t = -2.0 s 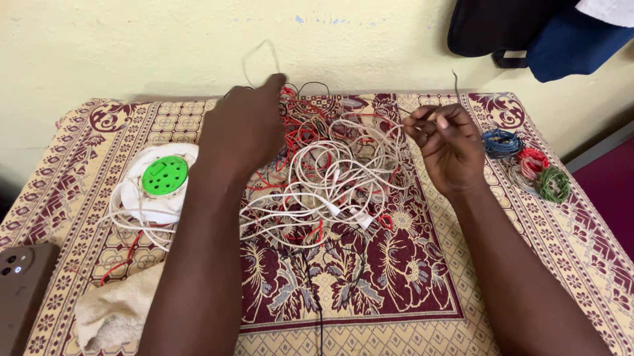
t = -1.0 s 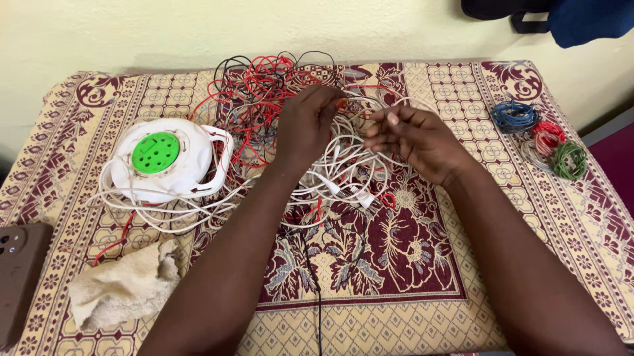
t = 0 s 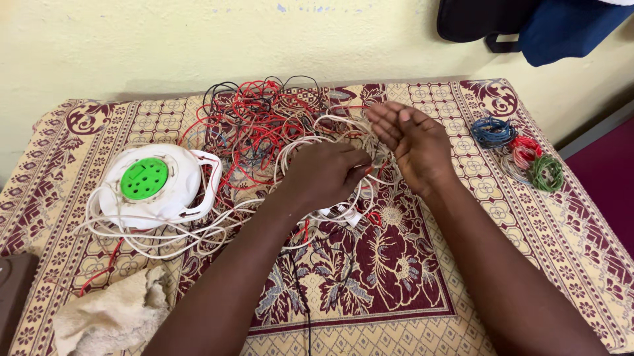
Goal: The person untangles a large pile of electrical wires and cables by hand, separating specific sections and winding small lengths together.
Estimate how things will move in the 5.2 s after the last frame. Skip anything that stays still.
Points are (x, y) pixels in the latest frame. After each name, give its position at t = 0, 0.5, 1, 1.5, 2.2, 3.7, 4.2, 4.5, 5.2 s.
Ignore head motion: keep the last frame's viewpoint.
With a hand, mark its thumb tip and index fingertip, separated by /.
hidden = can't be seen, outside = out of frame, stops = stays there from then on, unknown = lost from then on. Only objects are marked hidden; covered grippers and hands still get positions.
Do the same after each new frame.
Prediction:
thin black wire: (396, 138) (355, 157) (377, 137) (393, 124) (361, 159) (362, 150) (381, 161) (413, 128) (399, 120)
left hand: (368, 170)/(367, 165) (346, 133)/(344, 130) (350, 144)/(351, 133) (372, 171)/(367, 169) (337, 128)/(337, 124) (351, 158)/(355, 142) (338, 145)/(342, 136) (328, 139)/(334, 126) (364, 172)/(373, 161)
right hand: (403, 111)/(385, 105) (359, 149)/(337, 155) (384, 124)/(363, 118) (403, 109)/(385, 102) (365, 150)/(344, 155) (364, 146)/(351, 149) (386, 157)/(368, 159) (424, 114)/(412, 103) (408, 106)/(394, 98)

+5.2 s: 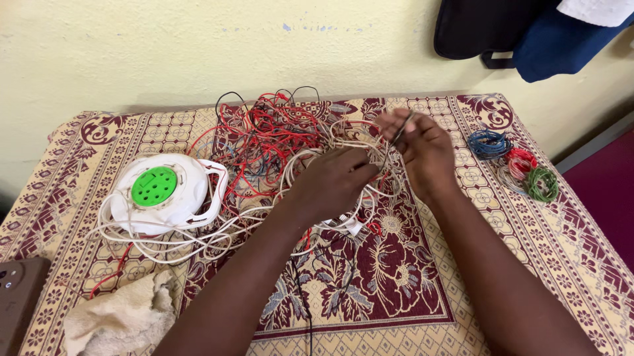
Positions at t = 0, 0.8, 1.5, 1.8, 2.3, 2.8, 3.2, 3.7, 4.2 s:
thin black wire: (398, 133) (387, 150) (409, 126) (384, 140) (369, 160) (409, 160) (478, 119) (378, 163) (375, 164)
left hand: (365, 182)/(374, 172) (341, 153)/(342, 143) (364, 175)/(373, 168) (346, 168)/(370, 156) (350, 166)/(359, 156) (333, 165)/(331, 138) (293, 139)/(285, 125) (350, 136)/(354, 108) (343, 145)/(342, 137)
right hand: (407, 120)/(393, 113) (400, 150)/(385, 153) (425, 116)/(413, 104) (385, 139)/(371, 133) (364, 172)/(367, 163) (406, 150)/(406, 159) (503, 102)/(503, 103) (380, 152)/(375, 162) (379, 155)/(367, 167)

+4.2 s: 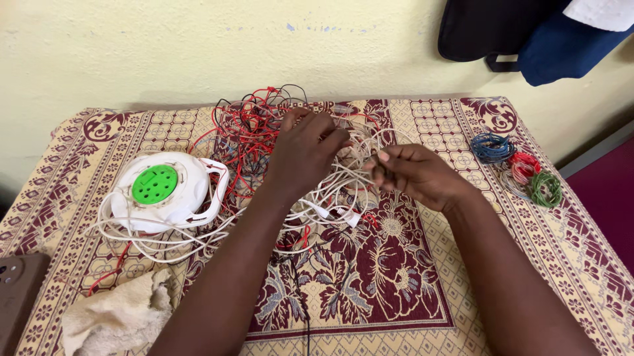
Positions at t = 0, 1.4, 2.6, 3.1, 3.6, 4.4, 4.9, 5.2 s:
thin black wire: (377, 164) (373, 161) (448, 125) (400, 149) (405, 132) (375, 172) (359, 163) (348, 152)
left hand: (345, 144)/(345, 137) (358, 167)/(360, 153) (345, 145)/(349, 136) (364, 163)/(368, 159) (369, 181)/(374, 175) (363, 154)/(361, 150) (348, 139)/(347, 140) (336, 131)/(333, 133)
right hand: (381, 156)/(369, 167) (375, 155)/(359, 163) (466, 100)/(455, 100) (403, 137)/(386, 139) (418, 118)/(401, 113) (378, 162)/(363, 174) (370, 157)/(366, 146) (364, 153)/(360, 146)

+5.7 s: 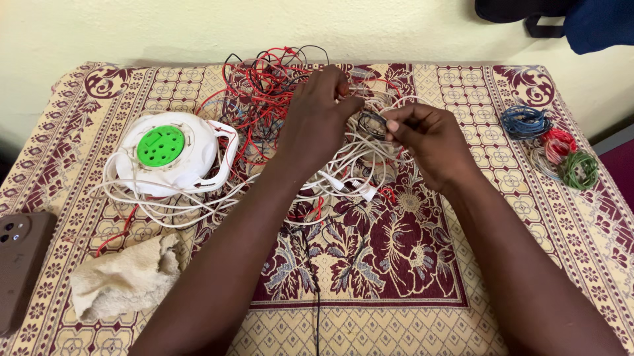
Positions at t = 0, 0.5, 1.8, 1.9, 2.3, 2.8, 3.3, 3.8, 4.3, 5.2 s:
thin black wire: (371, 126) (370, 133) (376, 120) (372, 125) (371, 131) (378, 122) (379, 120) (378, 115) (379, 115) (389, 126)
left hand: (347, 113)/(358, 107) (365, 113)/(373, 104) (353, 96)/(359, 92) (354, 93)/(359, 91) (355, 98)/(356, 91) (368, 123)/(369, 113) (374, 133)/(382, 114) (361, 104)/(369, 96) (362, 107)/(365, 102) (378, 120)/(376, 102)
right hand: (391, 125)/(385, 119) (389, 132)/(384, 126) (394, 124)/(390, 119) (384, 129)/(379, 118) (378, 133)/(373, 130) (391, 119)/(388, 120) (392, 118)/(386, 120) (394, 115)/(389, 116) (392, 116)/(387, 117) (397, 127)/(396, 125)

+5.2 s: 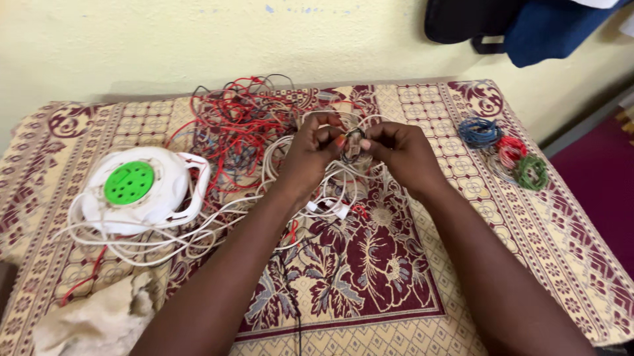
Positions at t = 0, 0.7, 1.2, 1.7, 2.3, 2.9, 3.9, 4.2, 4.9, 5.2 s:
thin black wire: (354, 144) (481, 143) (475, 142) stops
thin beige wire: hidden hidden hidden (321, 135) (365, 120) (332, 65) (451, 81) (533, 84) (447, 103) (385, 101)
left hand: (344, 139)/(340, 123) (344, 144)/(341, 139) (275, 113)/(279, 104) (265, 120)/(267, 90) (289, 109)/(286, 104) (312, 48)/(321, 13) (330, 133)/(329, 111) (327, 131)/(317, 105) (330, 114)/(330, 105) (360, 117)/(357, 90)
right hand: (363, 144)/(361, 142) (489, 142)/(501, 137) (398, 141)/(400, 128) (325, 148)/(332, 143) (392, 106)/(399, 114) (369, 137)/(376, 126) (472, 70)/(474, 66) (584, 64)/(576, 63) (442, 81)/(443, 85) (402, 100)/(403, 95)

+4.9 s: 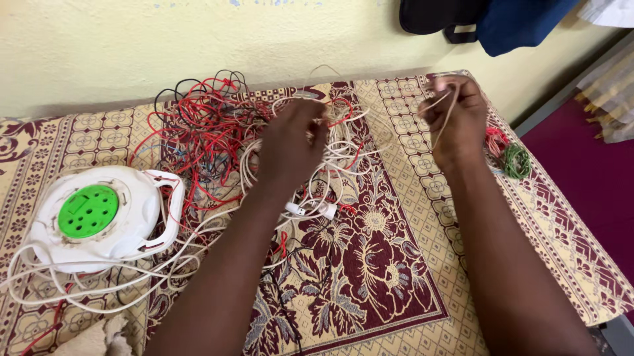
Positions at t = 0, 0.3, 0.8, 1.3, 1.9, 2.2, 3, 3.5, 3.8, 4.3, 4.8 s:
thin beige wire: (443, 104) (382, 105) (341, 109) (315, 107) (345, 104) (355, 101) (362, 141) (360, 139) (374, 123) (390, 135) (361, 136)
left hand: (321, 121)/(320, 111) (357, 124)/(351, 94) (289, 82)/(304, 90) (308, 89)/(313, 89) (280, 78)/(262, 77) (337, 107)/(340, 89) (352, 144)/(356, 123) (352, 131)/(348, 126) (349, 135)/(343, 134) (372, 165)/(365, 161) (352, 131)/(352, 122)
right hand: (438, 81)/(439, 85) (398, 103)/(399, 98) (387, 115)/(389, 105) (412, 103)/(404, 91) (398, 108)/(401, 91) (428, 97)/(427, 72) (367, 148)/(363, 141) (364, 143)/(348, 148) (384, 106)/(369, 104) (407, 86)/(388, 84) (359, 144)/(343, 133)

